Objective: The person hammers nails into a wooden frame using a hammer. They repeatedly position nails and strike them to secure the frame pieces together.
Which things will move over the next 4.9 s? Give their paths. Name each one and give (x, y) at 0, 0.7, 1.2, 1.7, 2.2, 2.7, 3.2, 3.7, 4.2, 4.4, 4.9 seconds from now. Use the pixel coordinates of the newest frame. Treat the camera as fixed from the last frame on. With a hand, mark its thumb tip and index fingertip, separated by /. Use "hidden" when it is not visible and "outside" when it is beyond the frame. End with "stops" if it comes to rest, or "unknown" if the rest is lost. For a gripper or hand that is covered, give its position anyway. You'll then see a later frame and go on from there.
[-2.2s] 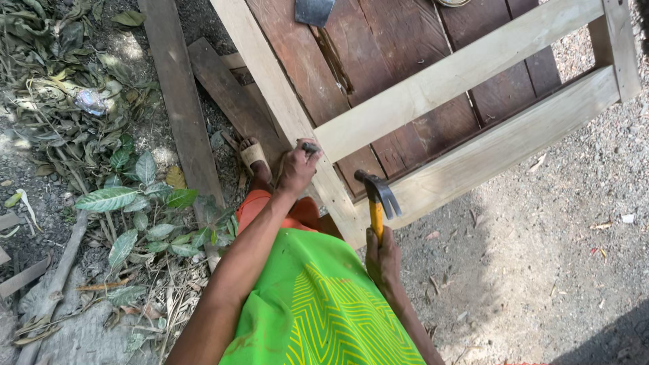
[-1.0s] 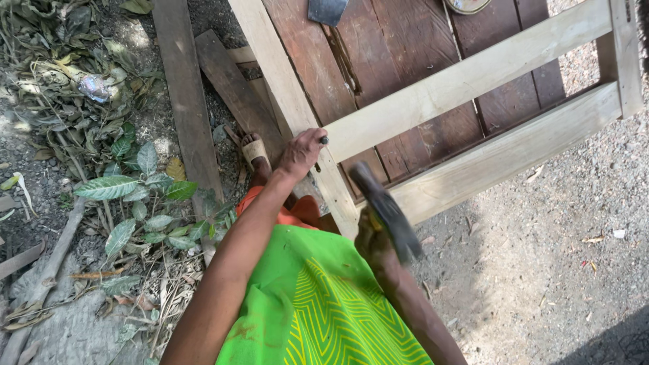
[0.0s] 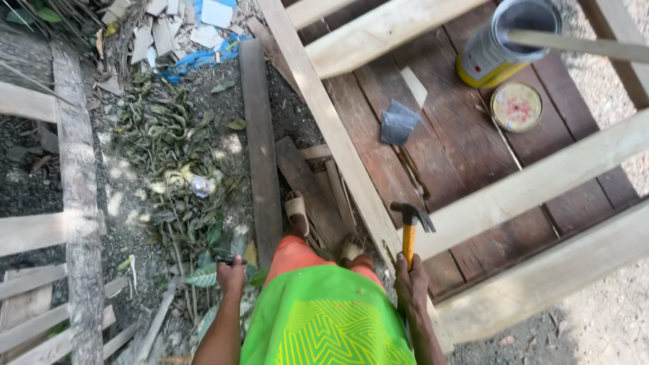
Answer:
claw hammer with yellow handle: (409, 238) (346, 134) (359, 91) (354, 77) (351, 47) (348, 69) (340, 61) (335, 24) (349, 37) (354, 47) (345, 78)
dark metal nail punch: (227, 261) (274, 86) (301, 47) (301, 42) (308, 47) (295, 37) (291, 27) (301, 31) (298, 33) (272, 5) outside
left hand: (241, 248)/(238, 254) (283, 86)/(280, 85) (310, 50)/(306, 47) (309, 46)/(305, 41) (305, 51)/(308, 39) (304, 40)/(300, 34) (301, 29)/(296, 25) (303, 33)/(300, 25) (303, 32)/(297, 28) (282, 4)/(281, 11) outside
right hand: (401, 256)/(401, 263) (340, 147)/(342, 153) (352, 104)/(357, 113) (350, 89)/(355, 97) (330, 50)/(335, 47) (342, 80)/(348, 81) (337, 72)/(345, 77) (321, 29)/(324, 21) (339, 48)/(346, 56) (343, 58)/(348, 70) (333, 76)/(331, 80)

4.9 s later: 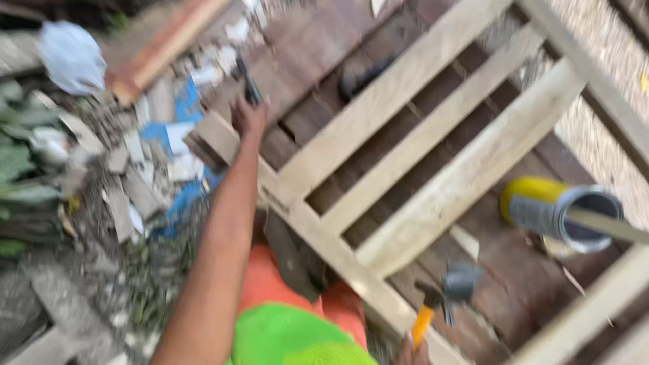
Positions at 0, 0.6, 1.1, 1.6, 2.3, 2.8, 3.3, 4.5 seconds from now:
claw hammer with yellow handle: (423, 319) (372, 331) (400, 280) (389, 267) (376, 269) (374, 295) (381, 272) (363, 262)
dark metal nail punch: (248, 83) (278, 145) (306, 200) (314, 231) (314, 227) (328, 238) (290, 212) (291, 197)
left hand: (272, 100)/(244, 98) (318, 102)/(307, 86) (315, 204)/(310, 201) (324, 232)/(316, 225) (325, 230)/(315, 223) (324, 238)/(326, 232) (300, 212)/(294, 209) (293, 197)/(287, 193)
right hand: (409, 317)/(407, 319) (362, 316)/(360, 325) (392, 295)/(390, 300) (386, 285)/(388, 284) (377, 289)/(381, 285) (369, 305)/(374, 292) (378, 291)/(384, 292) (350, 276)/(349, 269)

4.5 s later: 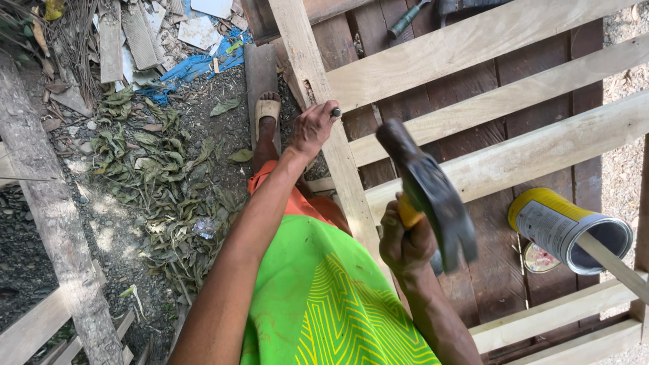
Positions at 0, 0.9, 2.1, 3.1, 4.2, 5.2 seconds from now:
claw hammer with yellow handle: (414, 203) (374, 175) (388, 219) (451, 233) (453, 223) (453, 223)
dark metal nail punch: (335, 113) (309, 70) (305, 91) (275, 167) (465, 256) (467, 263)
left hand: (336, 112)/(333, 106) (320, 75)/(309, 66) (311, 101)/(316, 89) (299, 182)/(293, 173) (313, 216)/(308, 201) (202, 146)/(199, 136)
right hand: (392, 213)/(395, 206) (365, 190)/(371, 191) (380, 231)/(387, 232) (448, 243)/(457, 249) (474, 271)/(481, 271) (405, 43)/(413, 39)

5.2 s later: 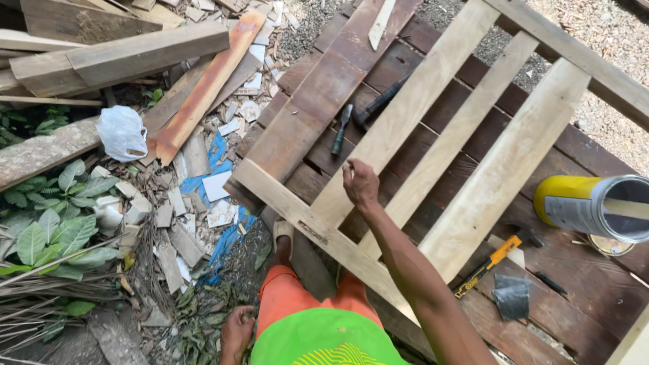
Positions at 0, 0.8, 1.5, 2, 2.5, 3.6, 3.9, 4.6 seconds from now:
chisel with dark green handle: (342, 130) (322, 199) (324, 246) (316, 246) (327, 244) (319, 239) (325, 246) (317, 238)
left hand: (253, 310)/(249, 303) (198, 287)/(200, 293) (199, 264)/(198, 267) (211, 256)/(211, 257) (213, 262)/(214, 263) (214, 268)/(215, 270) (220, 260)/(221, 261) (248, 162)/(239, 146)
right hand: (344, 167)/(349, 161) (320, 204)/(326, 200) (324, 254)/(330, 249) (318, 252)/(319, 248) (329, 250)/(334, 249) (323, 247)/(329, 249) (327, 249)/(331, 250) (312, 235)/(320, 238)

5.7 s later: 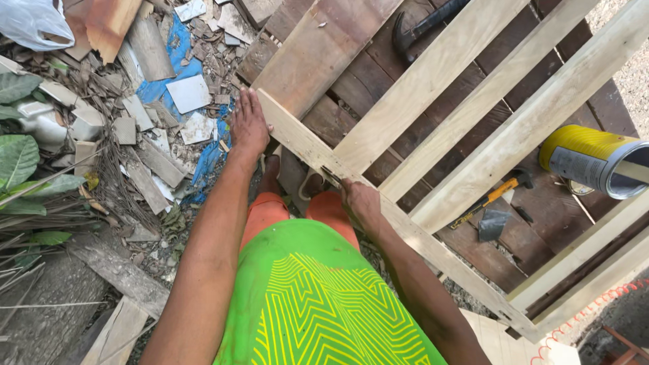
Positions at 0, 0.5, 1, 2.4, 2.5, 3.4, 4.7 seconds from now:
chisel with dark green handle: (338, 180) (338, 175) (348, 181) (340, 176) (341, 182) (336, 177) (336, 206)
right hand: (344, 184)/(347, 187) (348, 185)/(351, 187) (358, 193)/(362, 195) (346, 184)/(352, 184) (350, 190)/(356, 187) (341, 183)/(340, 187) (344, 184)/(344, 189)

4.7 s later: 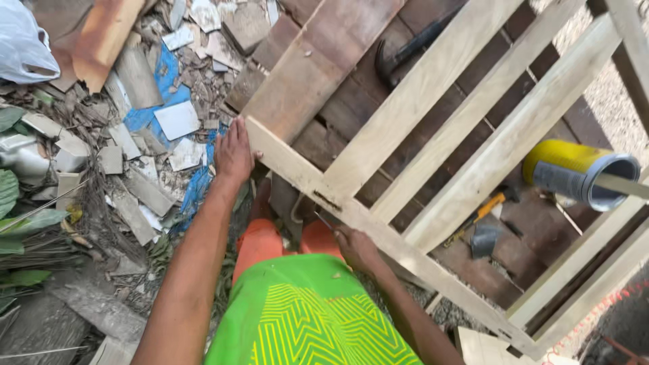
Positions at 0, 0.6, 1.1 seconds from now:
chisel with dark green handle: (330, 227) (421, 257) (483, 277)
left hand: (260, 146)/(237, 109) (232, 151)/(225, 135) (336, 257)/(325, 239)
right hand: (336, 204)/(336, 209) (345, 247)/(342, 246) (468, 278)/(467, 278)

